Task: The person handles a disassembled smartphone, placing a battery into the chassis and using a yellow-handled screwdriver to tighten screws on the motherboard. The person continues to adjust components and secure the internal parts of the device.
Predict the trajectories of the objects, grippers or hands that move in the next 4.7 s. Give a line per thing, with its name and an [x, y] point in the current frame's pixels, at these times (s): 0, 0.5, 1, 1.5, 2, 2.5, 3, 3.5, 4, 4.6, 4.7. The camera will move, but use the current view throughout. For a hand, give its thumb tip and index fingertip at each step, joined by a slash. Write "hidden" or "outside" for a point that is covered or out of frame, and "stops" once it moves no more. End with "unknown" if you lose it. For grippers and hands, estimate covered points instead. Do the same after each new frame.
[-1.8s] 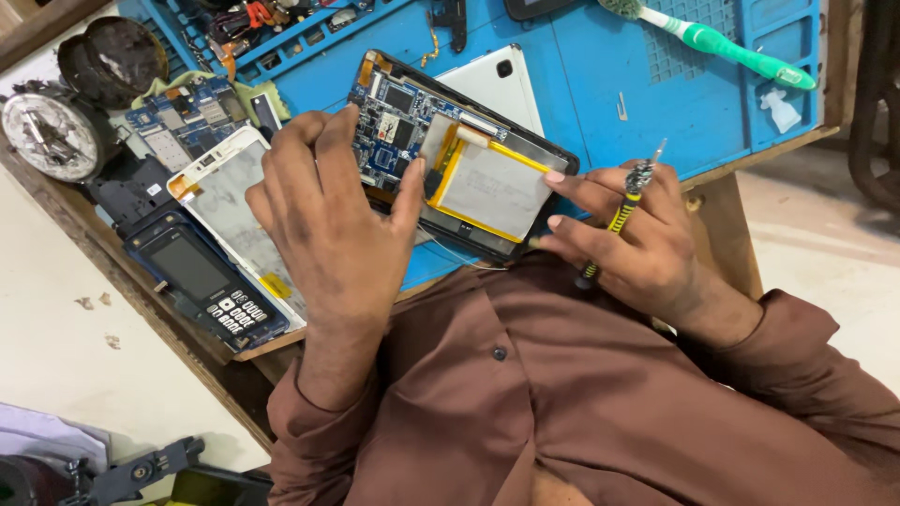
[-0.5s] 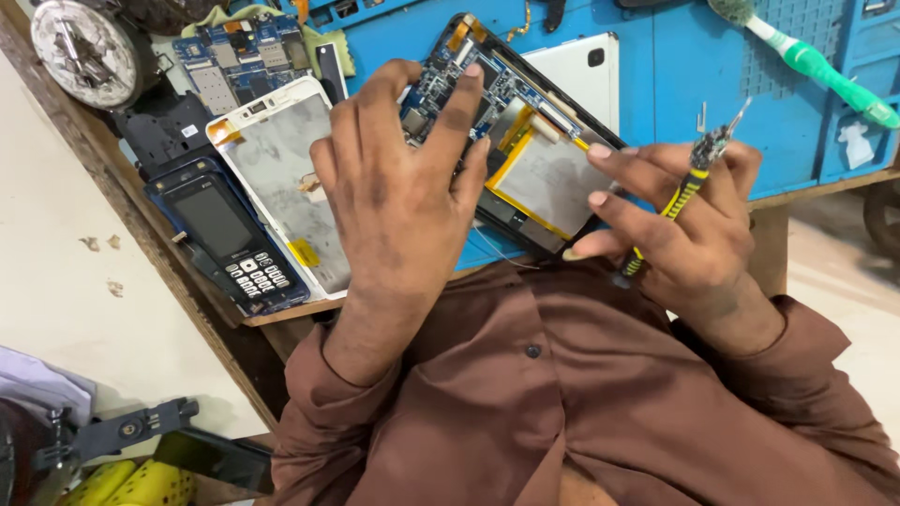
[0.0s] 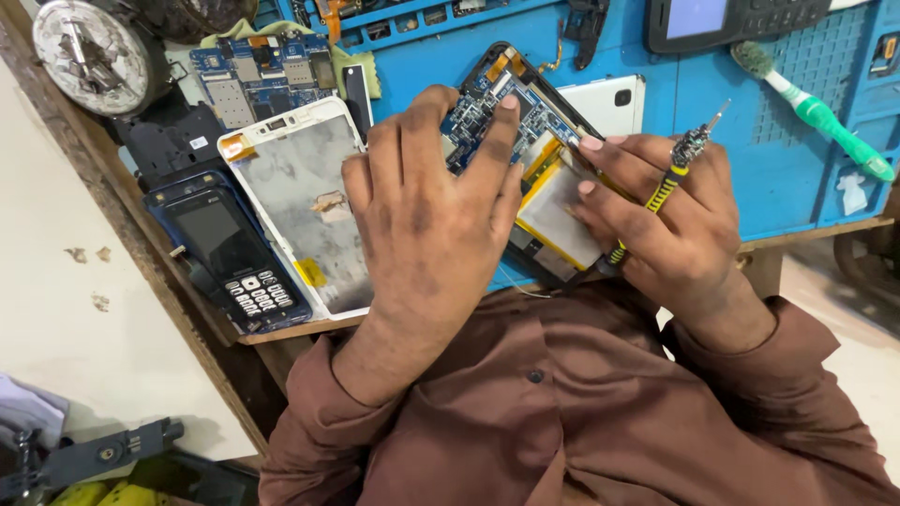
opened black device chassis with blue motherboard and battery: [532, 169] [536, 158] [552, 156] [559, 157] [562, 160] [558, 159] [546, 168] [490, 188] [484, 204] stops
yellow and black screwdriver: [661, 194] [713, 179] [717, 189] [701, 198] [719, 182] [713, 183] [731, 185] [609, 174] [498, 120] [510, 122] [511, 122]
left hand: [512, 175]/[508, 104] [522, 161]/[503, 99] [531, 161]/[522, 90] [540, 161]/[533, 88] [549, 160]/[519, 76] [544, 163]/[512, 86] [523, 179]/[464, 88] [431, 222]/[394, 185] [419, 215]/[392, 191] [422, 216]/[397, 182] [421, 215]/[398, 185]
right hand: [572, 197]/[586, 182] [598, 178]/[631, 169] [614, 196]/[637, 180] [618, 203]/[638, 186] [621, 191]/[648, 171] [613, 200]/[638, 182] [627, 195]/[652, 181] [518, 236]/[516, 195] [492, 182]/[442, 179] [485, 182]/[461, 180] [488, 177]/[460, 183]

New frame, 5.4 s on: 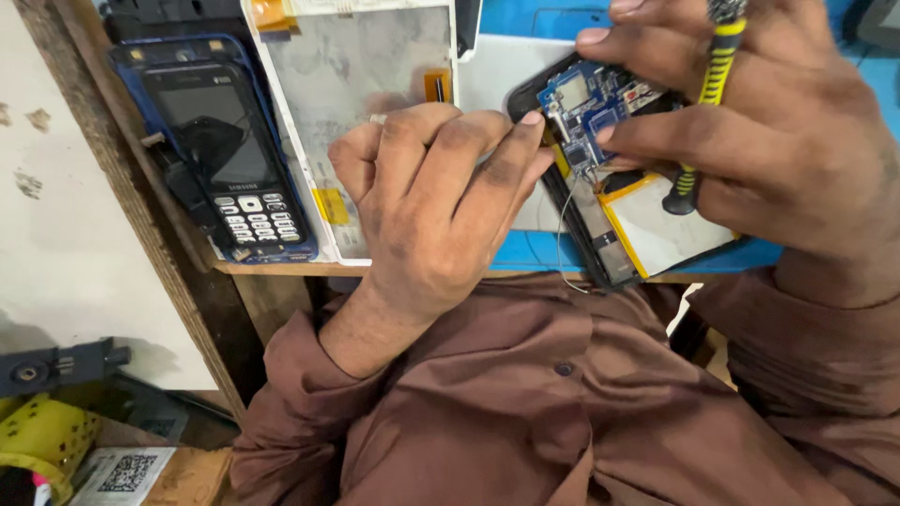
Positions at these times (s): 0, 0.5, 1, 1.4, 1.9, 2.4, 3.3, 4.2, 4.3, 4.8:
yellow and black screwdriver: [714, 82] [720, 89] [719, 94] [717, 96] [704, 102] [694, 106] [692, 109] [697, 110] stops
left hand: [545, 160]/[532, 113] [537, 162]/[531, 125] [520, 163]/[517, 149] [518, 168]/[531, 143] [531, 162]/[545, 131] [536, 162]/[556, 129] [549, 162]/[547, 139] [538, 168]/[551, 146] [538, 164]/[546, 141] [543, 169]/[536, 126]
right hand: [673, 157]/[623, 131] [684, 139]/[625, 128] [671, 150]/[631, 127] [658, 149]/[628, 124] [647, 160]/[623, 138] [642, 163]/[624, 136] [636, 166]/[623, 145] [635, 165]/[625, 140] [638, 165]/[624, 143] [612, 191]/[613, 134]

